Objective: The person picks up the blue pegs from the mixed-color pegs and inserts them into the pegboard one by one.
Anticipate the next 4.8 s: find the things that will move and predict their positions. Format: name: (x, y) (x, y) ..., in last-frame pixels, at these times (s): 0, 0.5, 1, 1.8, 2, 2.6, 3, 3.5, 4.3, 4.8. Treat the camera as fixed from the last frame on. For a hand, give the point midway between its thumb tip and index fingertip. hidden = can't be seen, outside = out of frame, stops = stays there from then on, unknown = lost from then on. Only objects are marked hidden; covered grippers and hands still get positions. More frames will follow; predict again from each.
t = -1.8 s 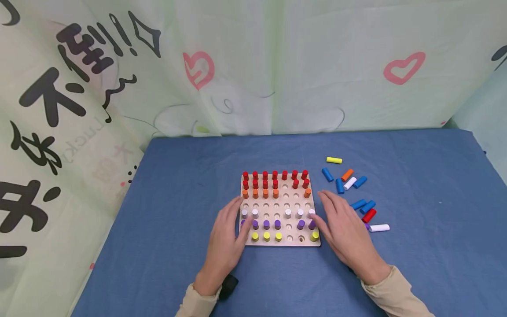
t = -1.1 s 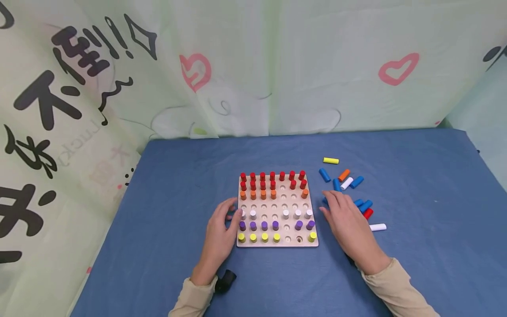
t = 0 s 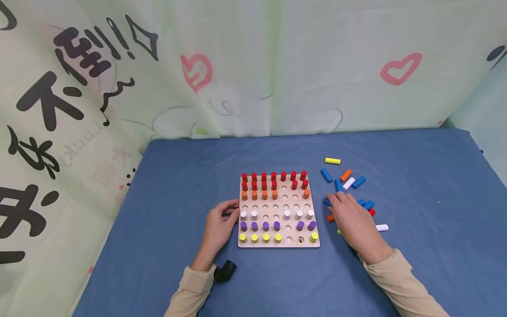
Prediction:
blue peg: (327, 202) (327, 202) (327, 202) (325, 198) (324, 197) (321, 193) (314, 188) (301, 189) (284, 190) (274, 194)
right hand: (332, 205) (331, 204) (330, 203) (328, 201) (326, 200) (322, 195) (315, 190) (303, 193) (288, 194) (278, 196)

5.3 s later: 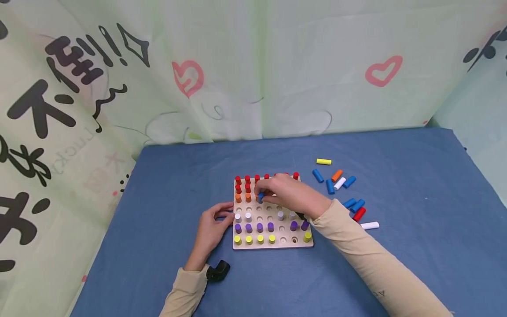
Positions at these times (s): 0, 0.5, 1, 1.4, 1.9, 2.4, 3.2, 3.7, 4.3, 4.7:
blue peg: (261, 196) (252, 198) (246, 200) (241, 200) (239, 203) (238, 205) stops
right hand: (265, 199) (257, 199) (251, 201) (247, 201) (246, 206) (244, 209) (245, 207) (245, 209) (243, 208) (247, 206)

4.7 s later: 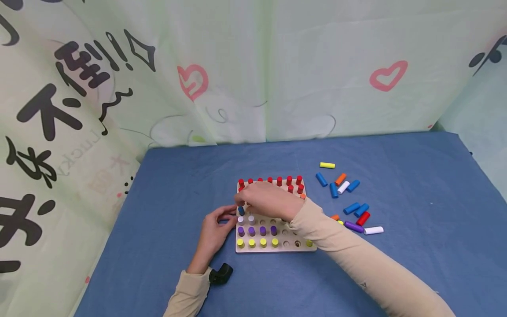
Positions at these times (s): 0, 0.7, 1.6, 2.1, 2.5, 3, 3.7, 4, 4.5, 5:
right hand: (250, 209) (263, 203) (282, 194) (292, 188) (300, 186) (306, 183) (318, 178) stops

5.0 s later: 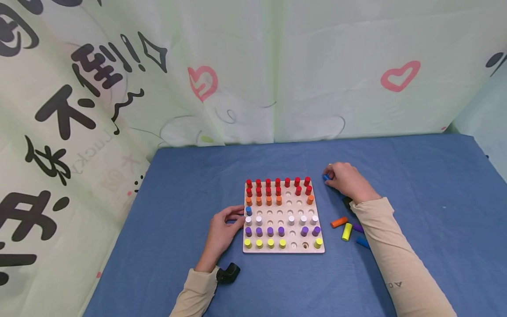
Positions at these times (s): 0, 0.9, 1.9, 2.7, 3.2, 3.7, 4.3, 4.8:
blue peg: (326, 177) (326, 175) (325, 176) (317, 180) (309, 183) (298, 187) (282, 193) (274, 197)
right hand: (329, 179) (329, 177) (329, 178) (320, 184) (312, 186) (301, 190) (286, 195) (278, 200)

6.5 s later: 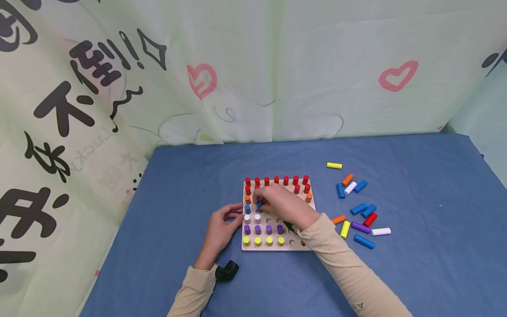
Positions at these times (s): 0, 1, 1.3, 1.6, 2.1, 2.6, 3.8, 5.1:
right hand: (263, 207) (262, 208) (262, 208) (262, 209) (263, 210) (264, 208) (287, 200) (318, 191)

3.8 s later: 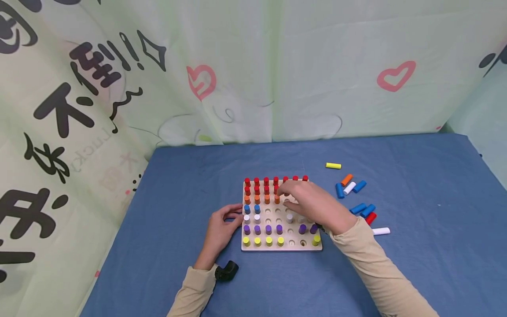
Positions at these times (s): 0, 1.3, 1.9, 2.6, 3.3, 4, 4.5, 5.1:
blue peg: (340, 191) (340, 191) (340, 191) (340, 191) (338, 187) (334, 189) (330, 186) (327, 184)
right hand: (287, 202) (317, 193) (327, 190) (338, 188) (339, 189) (336, 191) (333, 187) (328, 186)

